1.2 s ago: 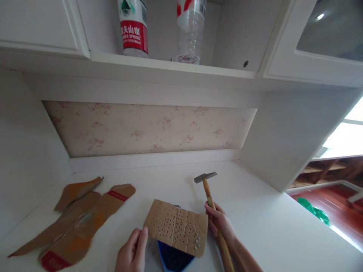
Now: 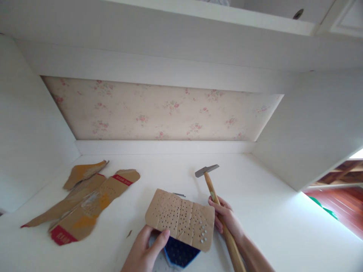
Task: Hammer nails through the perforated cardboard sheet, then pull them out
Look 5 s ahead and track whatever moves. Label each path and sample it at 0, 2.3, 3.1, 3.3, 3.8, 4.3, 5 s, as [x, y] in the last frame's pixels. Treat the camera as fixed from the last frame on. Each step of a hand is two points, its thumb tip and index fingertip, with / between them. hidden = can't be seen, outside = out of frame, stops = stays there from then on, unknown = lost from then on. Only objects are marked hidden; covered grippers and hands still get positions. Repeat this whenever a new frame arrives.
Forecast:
wooden-handled hammer: [219, 210] [221, 214] stops
perforated cardboard sheet: [180, 219] [197, 236] [204, 233] stops
thin metal nail: [179, 194] [179, 194] [179, 194] [178, 198] [172, 188] [189, 212] [230, 239]
left hand: [166, 228]/[169, 225] [176, 249]/[179, 242] [174, 196]/[174, 200] [173, 198]/[173, 198] [168, 188]/[168, 192] [192, 225]/[191, 223] [225, 239]/[226, 243]

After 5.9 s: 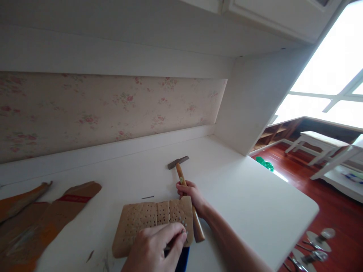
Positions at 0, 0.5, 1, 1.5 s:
thin metal nail: [185, 231] [186, 231] [175, 219] [179, 211]
left hand: [184, 233]/[189, 241] [181, 234]/[187, 243] [172, 224]/[178, 222] [176, 211]/[181, 214]

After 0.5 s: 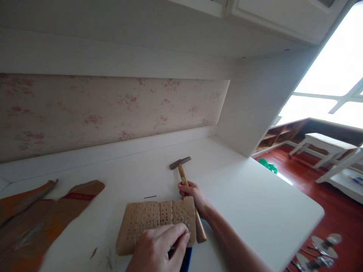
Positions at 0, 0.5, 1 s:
thin metal nail: [188, 230] [177, 218] [181, 210]
left hand: [183, 233]/[189, 242] [174, 223]/[180, 222] [178, 210]/[183, 214]

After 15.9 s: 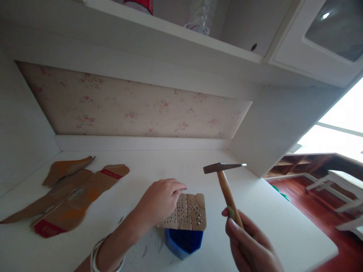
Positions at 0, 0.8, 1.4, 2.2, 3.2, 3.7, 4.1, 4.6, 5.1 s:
wooden-handled hammer: [231, 208] [208, 190] [213, 196] [213, 195] [213, 195] [212, 196] [212, 196] stops
thin metal nail: hidden hidden hidden [162, 176] [199, 198] [198, 196] [200, 197] [199, 202] [201, 199]
left hand: [179, 189]/[187, 191] [168, 194]/[172, 187] [167, 193]/[168, 195] [162, 176]/[164, 175] [196, 194]/[195, 196] [198, 197]/[198, 200] [196, 196]/[198, 201] [194, 198]/[196, 202] [196, 198]/[203, 198]
right hand: [229, 211]/[224, 207] [202, 182]/[198, 182] [204, 183]/[202, 183] [204, 182]/[204, 183] [204, 181]/[205, 183] [203, 181]/[204, 183] [203, 182]/[204, 184] [198, 194]/[202, 192] [199, 190]/[202, 191]

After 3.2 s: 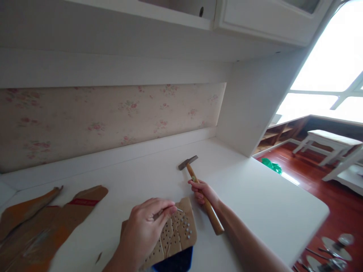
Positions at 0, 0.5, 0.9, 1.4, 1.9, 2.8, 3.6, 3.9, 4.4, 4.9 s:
wooden-handled hammer: [202, 194] [201, 194] [201, 195] [199, 202] stops
left hand: [174, 206]/[175, 207] [178, 208]/[180, 210] [177, 206]/[182, 210] [175, 209]/[180, 212] [176, 210]/[185, 206] [174, 214]/[190, 203] [176, 211]/[192, 201] [181, 212]/[196, 205] [178, 210]/[192, 202] [178, 210]/[190, 206]
right hand: [190, 181]/[192, 183] [189, 181]/[191, 183] [190, 181]/[191, 183] [184, 198]/[189, 195] [184, 195]/[189, 193] [184, 192]/[189, 192] [185, 189]/[189, 194] stops

